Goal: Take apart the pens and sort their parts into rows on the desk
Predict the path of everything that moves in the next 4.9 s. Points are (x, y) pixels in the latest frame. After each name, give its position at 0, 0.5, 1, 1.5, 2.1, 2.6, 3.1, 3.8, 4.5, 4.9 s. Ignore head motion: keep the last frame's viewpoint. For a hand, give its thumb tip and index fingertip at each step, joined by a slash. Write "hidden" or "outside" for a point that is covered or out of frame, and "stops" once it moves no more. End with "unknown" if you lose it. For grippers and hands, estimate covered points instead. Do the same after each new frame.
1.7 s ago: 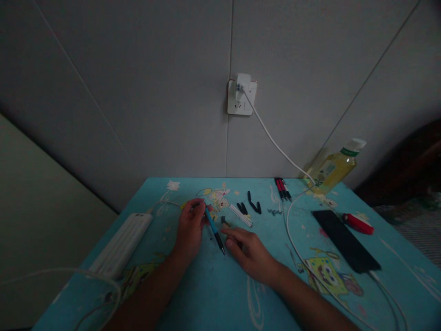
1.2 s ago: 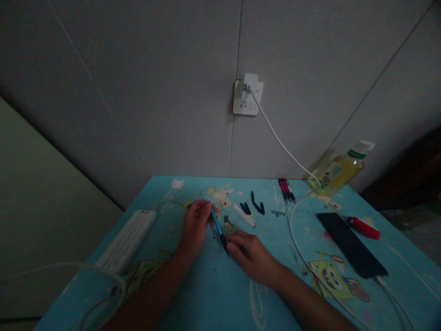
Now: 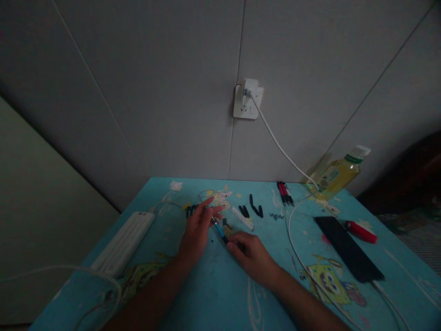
light blue pen with black grip: (222, 233) (274, 190) (276, 192) stops
light blue pen barrel: hidden hidden hidden hidden hidden hidden (211, 209) (205, 202) (226, 217) (227, 220)
left hand: (210, 208)/(212, 198) (210, 209)/(215, 208) (211, 211)/(217, 210) (204, 206)/(210, 205) (204, 212)/(204, 215) (206, 218)/(205, 219) (208, 214)/(211, 209) (207, 208)/(207, 194) (222, 218)/(216, 210) (225, 224)/(221, 212)
right hand: (229, 244)/(227, 248) (276, 201)/(277, 206) unknown

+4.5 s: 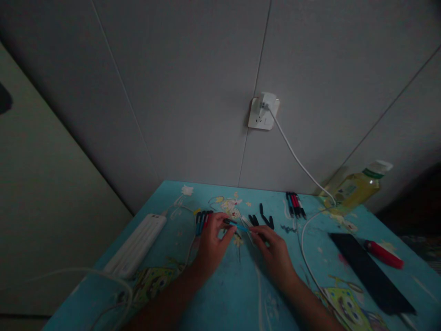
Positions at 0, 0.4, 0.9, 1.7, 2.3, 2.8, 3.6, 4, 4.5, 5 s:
light blue pen barrel: (238, 226) (238, 229) (243, 239) (248, 245) (242, 236) (245, 229) (253, 241) (234, 225) (225, 219) (221, 210)
left hand: (234, 227)/(228, 218) (237, 233)/(233, 221) (243, 244)/(244, 238) (248, 249)/(248, 245) (242, 240)/(242, 234) (241, 233)/(234, 229) (251, 247)/(254, 241) (236, 228)/(242, 232) (228, 222)/(233, 220) (225, 217)/(223, 209)
right hand: (255, 233)/(248, 230) (252, 234)/(249, 232) (251, 213)/(248, 213) (241, 196)/(239, 192) (243, 195)/(242, 197) (272, 226)/(269, 222) (266, 237)/(262, 232) (257, 240)/(254, 232) (255, 238)/(255, 242) (256, 240)/(256, 243)

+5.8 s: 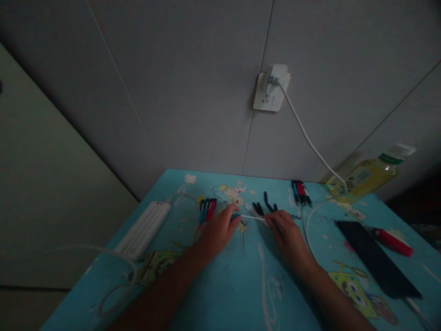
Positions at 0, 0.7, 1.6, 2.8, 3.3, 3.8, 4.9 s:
white ink refill: (253, 218) (253, 220) (251, 233) (244, 216) (250, 222) stops
left hand: (239, 218)/(240, 212) (240, 222)/(239, 222) (245, 237)/(245, 234) (238, 221)/(241, 219) (242, 227)/(245, 224) (241, 227)/(245, 224) (243, 230)/(245, 229)
right hand: (270, 221)/(263, 221) (269, 222)/(262, 222) (255, 234)/(252, 236) (255, 222)/(253, 224) (262, 227)/(255, 223) (260, 227)/(254, 221) (265, 216)/(265, 213)

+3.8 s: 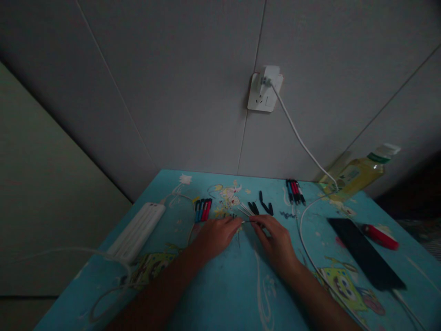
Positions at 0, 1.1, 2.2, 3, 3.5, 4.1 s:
black pen grip section: (251, 208) (251, 208) (251, 218) (249, 224) stops
right hand: (255, 226)/(249, 220) (260, 215)/(260, 212) (262, 222)/(259, 219) (258, 223)/(256, 231) (256, 227)/(253, 232) (254, 231)/(253, 225)

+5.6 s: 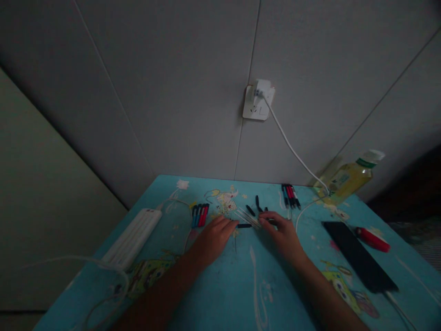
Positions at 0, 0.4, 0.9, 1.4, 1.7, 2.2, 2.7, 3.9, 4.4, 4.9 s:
small pen tip cone: (259, 219) (253, 224) (252, 225) (251, 226) (251, 226) hidden hidden (250, 228) (251, 230) (251, 233)
left hand: (231, 230)/(240, 224) (232, 230)/(239, 223) (231, 230)/(239, 224) (231, 232)/(240, 224) (231, 231)/(240, 224) (229, 232)/(239, 225) (233, 233)/(241, 227) (235, 233)/(239, 225) (238, 235)/(239, 230) (238, 238)/(239, 232)
right hand: (263, 219)/(260, 218) (257, 224)/(254, 223) (255, 226)/(253, 225) (255, 227)/(252, 224) (255, 228)/(251, 225) (253, 230)/(250, 228) (253, 230)/(255, 240) (254, 231)/(251, 229) (253, 235)/(253, 244) (251, 236)/(250, 243)

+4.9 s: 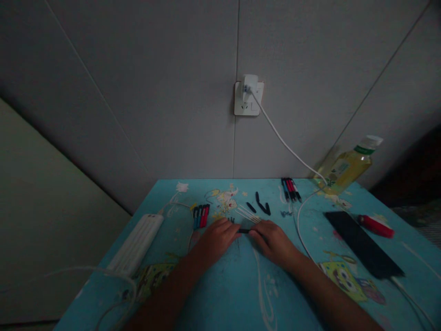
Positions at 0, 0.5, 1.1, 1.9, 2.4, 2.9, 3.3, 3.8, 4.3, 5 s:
light blue pen barrel: hidden hidden hidden (241, 230) (238, 218) (279, 187) (279, 183) (281, 189) stops
black pen grip section: (245, 231) (245, 231) (247, 235) (249, 230) (248, 222) (262, 213) (272, 206) (284, 198) stops
left hand: (240, 236)/(240, 230) (239, 235)/(240, 231) (242, 239)/(243, 234) (239, 234)/(239, 228) (230, 222)/(236, 213) (224, 220)/(230, 216) (224, 220)/(229, 218) (225, 224)/(229, 219) (209, 215)/(210, 216) (210, 216)/(211, 215)
right hand: (252, 234)/(252, 240) (249, 239)/(248, 237) (250, 238)/(254, 246) (253, 233)/(257, 241) (256, 225)/(251, 221) (288, 195)/(292, 199) (282, 196)/(287, 191) (263, 219)/(261, 218) (259, 223)/(255, 222) (256, 225)/(252, 224)

